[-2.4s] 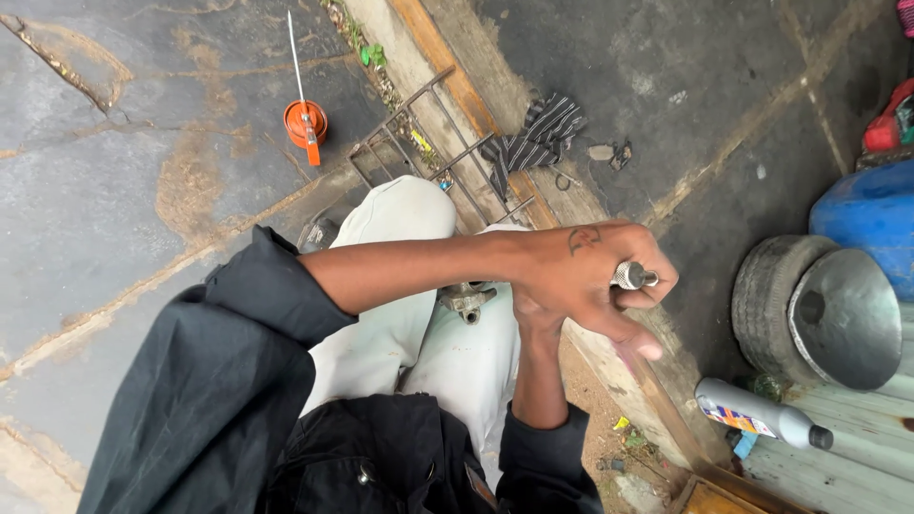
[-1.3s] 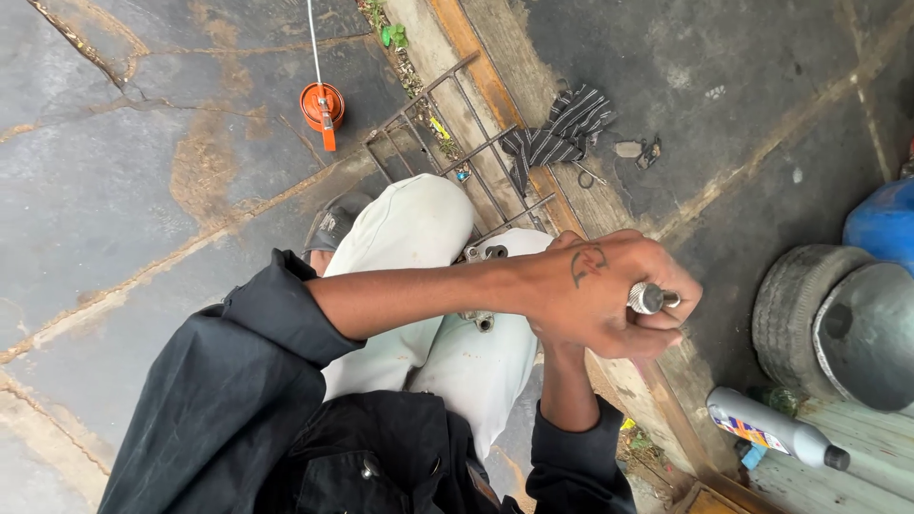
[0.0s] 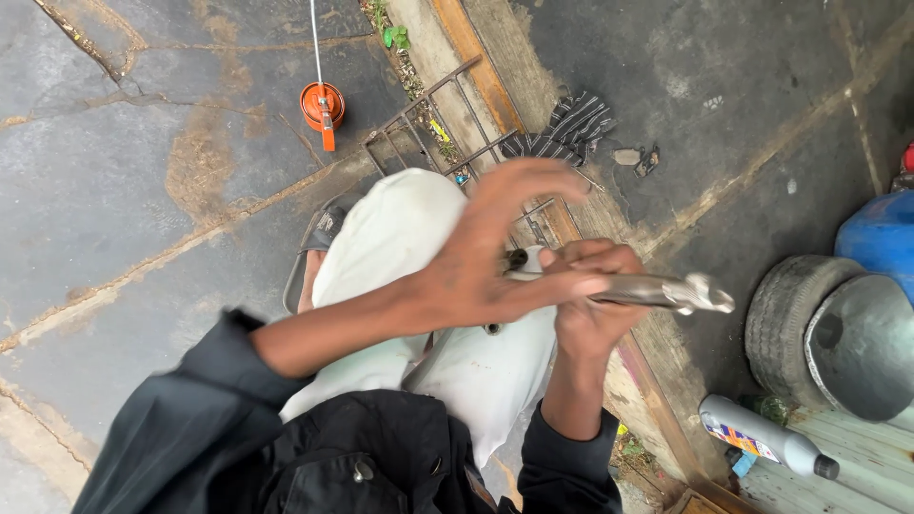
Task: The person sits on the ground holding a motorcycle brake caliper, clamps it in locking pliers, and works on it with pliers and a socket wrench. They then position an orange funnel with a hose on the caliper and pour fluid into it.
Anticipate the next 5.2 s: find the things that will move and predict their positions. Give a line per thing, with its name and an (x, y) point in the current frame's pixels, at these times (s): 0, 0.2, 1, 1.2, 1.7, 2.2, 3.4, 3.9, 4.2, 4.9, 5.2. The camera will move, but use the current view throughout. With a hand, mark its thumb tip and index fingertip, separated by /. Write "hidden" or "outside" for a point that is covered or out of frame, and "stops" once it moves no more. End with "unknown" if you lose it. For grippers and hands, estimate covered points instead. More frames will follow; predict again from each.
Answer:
silver locking pliers: (628, 291) (692, 275) (644, 207) (639, 210) (626, 222) (623, 200) (614, 206) (627, 207) (628, 206) (605, 213) (611, 205)
metal brake caliper: (507, 278) (516, 249) (500, 226) (497, 237) (492, 252) (497, 255) (493, 249) (493, 252) (492, 252) (479, 263) (480, 259)
left hand: (590, 307)/(586, 213) (536, 311)/(513, 165) (487, 143)/(537, 184) (495, 154)/(526, 202) (505, 296)/(540, 211) (503, 285)/(532, 213) (517, 273)/(523, 218) (505, 321)/(512, 201) (503, 308)/(515, 196) (491, 216)/(511, 236) (506, 243)/(512, 234)
right hand: (560, 260)/(580, 265) (621, 233)/(650, 243) (741, 166)/(670, 184) (706, 166)/(649, 182) (689, 190)/(629, 207) (584, 206)/(582, 214) (558, 230)/(571, 217) (582, 214)/(594, 206) (592, 208)/(604, 202) (559, 234)/(572, 218) (558, 223)/(569, 210)

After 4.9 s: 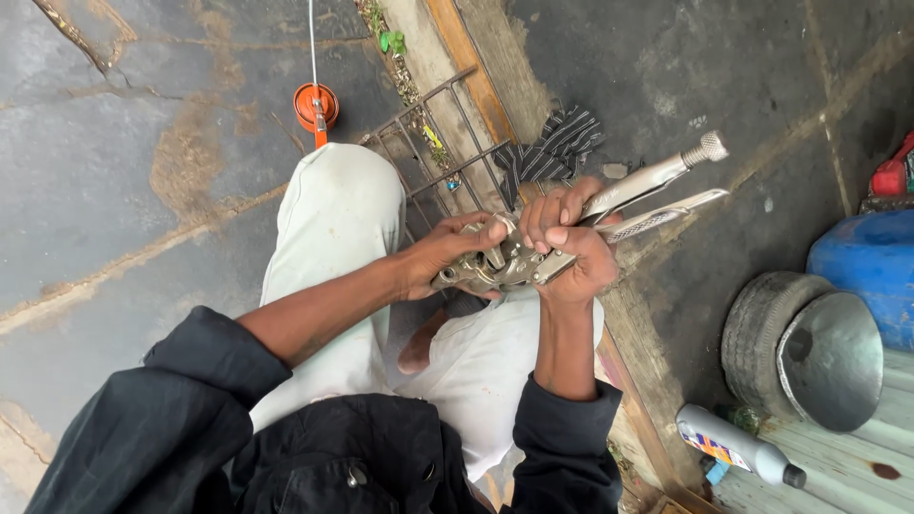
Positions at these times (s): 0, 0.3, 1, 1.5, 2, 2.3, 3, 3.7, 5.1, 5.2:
silver locking pliers: (607, 211) (612, 204) (610, 186) (553, 206) (382, 232) (297, 240) (289, 215) (280, 215) (290, 233) (291, 235)
metal brake caliper: (483, 257) (484, 254) (488, 259) (445, 239) (332, 265) (282, 244) (266, 217) (259, 222) (286, 222) (289, 220)
left hand: (494, 213)/(510, 236) (507, 241)/(511, 234) (507, 227)/(511, 237) (461, 210)/(458, 216) (347, 286)/(337, 238) (287, 256)/(273, 224) (259, 220)/(262, 215) (243, 228)/(237, 215) (326, 245)/(313, 209) (319, 249)/(311, 212)
right hand: (562, 231)/(575, 216) (561, 221)/(572, 209) (567, 187)/(572, 182) (557, 174)/(545, 160) (407, 165)/(394, 192) (287, 214)/(290, 217) (284, 205)/(291, 200) (270, 204)/(280, 200) (287, 212)/(285, 224) (283, 216)/(285, 227)

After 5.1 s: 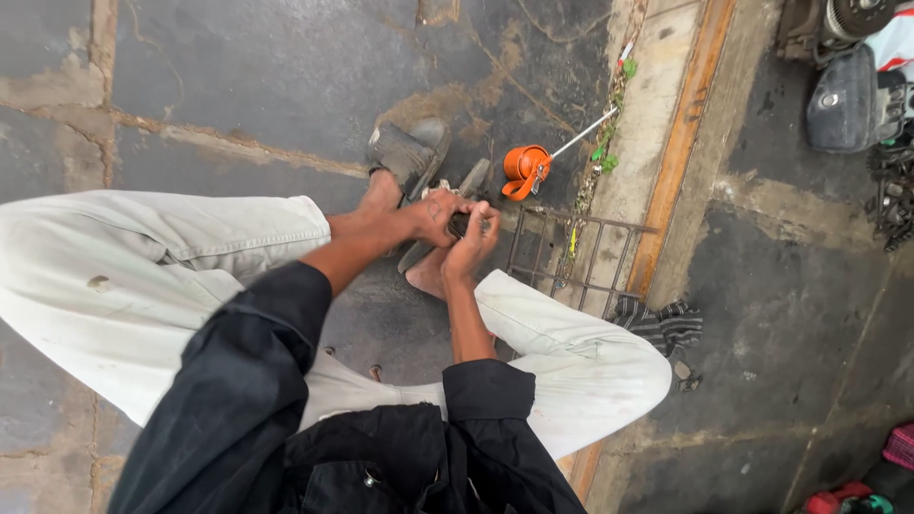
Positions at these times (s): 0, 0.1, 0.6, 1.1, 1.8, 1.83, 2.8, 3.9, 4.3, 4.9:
silver locking pliers: (468, 223) (470, 226) (477, 220) (495, 206) (486, 214) (486, 214) (489, 228) (487, 184) (497, 196) (618, 305)
metal brake caliper: (443, 197) (451, 200) (443, 192) (445, 190) (446, 204) (446, 202) (447, 201) (463, 157) (457, 170) (543, 182)
left hand: (455, 241)/(470, 207) (452, 241)/(470, 209) (469, 238)/(473, 222) (486, 226)/(479, 214) (490, 231)/(478, 206) (490, 232)/(479, 207) (487, 239)/(475, 224) (499, 199)/(484, 193) (507, 192)/(486, 186) (511, 183)/(530, 136)
right hand: (486, 208)/(469, 212) (483, 210)/(469, 215) (476, 197)/(468, 200) (489, 171)/(484, 199) (504, 181)/(499, 191) (505, 181)/(500, 193) (500, 184)/(501, 207) (469, 171)/(485, 174) (502, 157)/(511, 178) (755, 386)/(714, 387)

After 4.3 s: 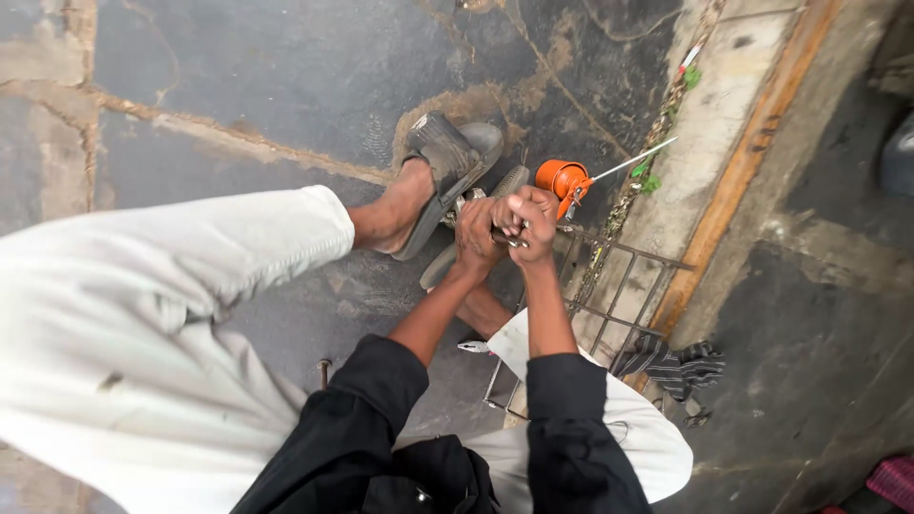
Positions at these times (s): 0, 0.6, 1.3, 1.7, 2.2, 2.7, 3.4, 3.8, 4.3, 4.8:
silver locking pliers: (508, 236) (623, 414) outside (591, 361) (579, 341) (603, 302) (612, 305) (620, 298) (602, 311) (587, 300)
metal brake caliper: (468, 204) (555, 284) (609, 482) (644, 357) (604, 292) (646, 278) (655, 254) (633, 249) (648, 263) (643, 247)
left hand: (520, 225)/(498, 219) (520, 280)/(546, 210) outside/(599, 480) (706, 425)/(625, 347) (647, 321)/(601, 238) (690, 313)/(631, 259) (713, 260)/(630, 257) (683, 252)/(604, 242) (703, 292)/(620, 237) (688, 262)/(597, 245)
right hand: (516, 203)/(524, 223) outside/(715, 511) outside (566, 391)/(579, 393) (557, 371)/(583, 381) (598, 316)/(608, 310) (586, 339)/(594, 325) (615, 331)/(631, 347) (596, 340)/(596, 353) (577, 332)/(579, 354)

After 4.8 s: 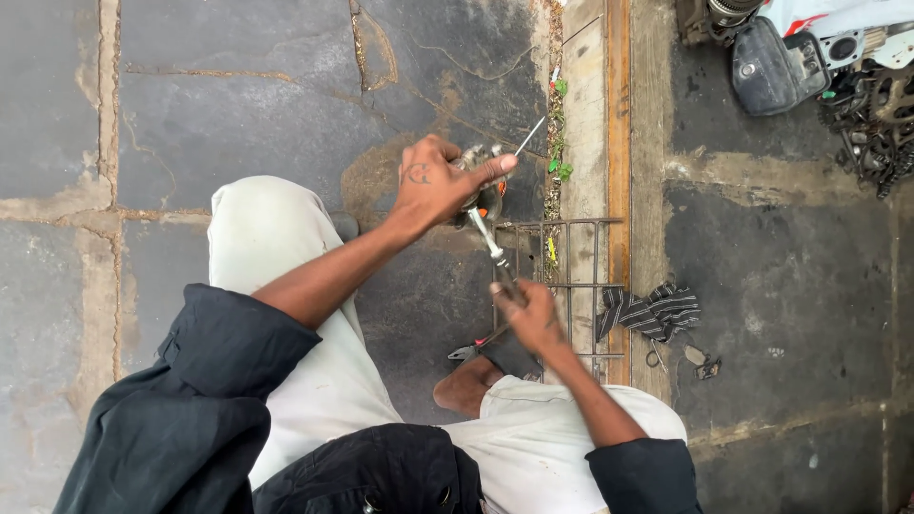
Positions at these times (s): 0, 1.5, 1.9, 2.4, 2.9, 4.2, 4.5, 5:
silver locking pliers: (497, 257) (528, 277) (522, 259) (511, 303) (514, 162) (513, 136) (530, 138) (521, 137)
metal brake caliper: (481, 174) (505, 170) (512, 155) (477, 221) (510, 238) (450, 191) (465, 193) (455, 180)
red-handled pliers: (471, 348) (471, 348) (471, 348) (471, 348) (471, 348) (536, 257) (515, 261) (538, 243)
left hand: (508, 167)/(458, 190) (488, 128)/(522, 167) (511, 133)/(505, 118) (513, 294)/(528, 275) (542, 127)/(540, 148) (547, 116)/(529, 133) (565, 118)/(536, 142) (557, 120)/(527, 144)
right hand: (500, 285)/(511, 305) (518, 329)/(499, 350) (500, 321)/(499, 333) (519, 287)/(500, 307) (556, 294)/(555, 294) (551, 271)/(517, 268) (534, 269)/(500, 270) (537, 270)/(514, 251)

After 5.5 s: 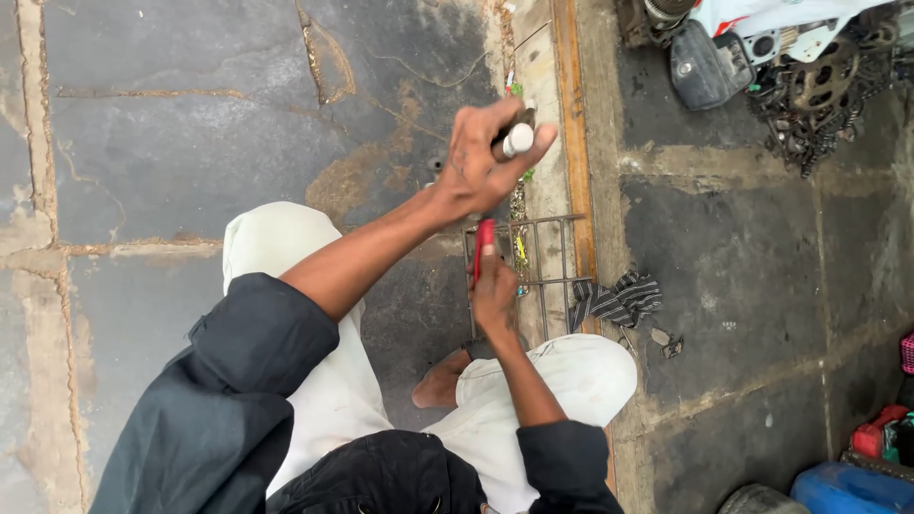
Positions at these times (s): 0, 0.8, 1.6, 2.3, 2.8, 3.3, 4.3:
silver locking pliers: (511, 143) (502, 159) (451, 147) (470, 138) (480, 140) (496, 157) (501, 183)
metal brake caliper: (443, 178) (435, 178) (473, 249) (447, 259) (448, 225) (431, 154) (436, 168)
red-handled pliers: (484, 246) (478, 254) (539, 254) (513, 248) (501, 240) (480, 235) (513, 224)
left hand: (549, 138)/(510, 159) (534, 155)/(504, 169) (419, 44)/(475, 115) (510, 86)/(492, 105) (523, 126)/(503, 151) (525, 155)/(498, 165) (529, 192)/(504, 195)
right hand: (506, 255)/(481, 258) (496, 268)/(480, 270) (526, 260)/(517, 248) (439, 275)/(467, 244) (476, 257)/(476, 244) (499, 239)/(475, 221) (523, 227)/(487, 245)

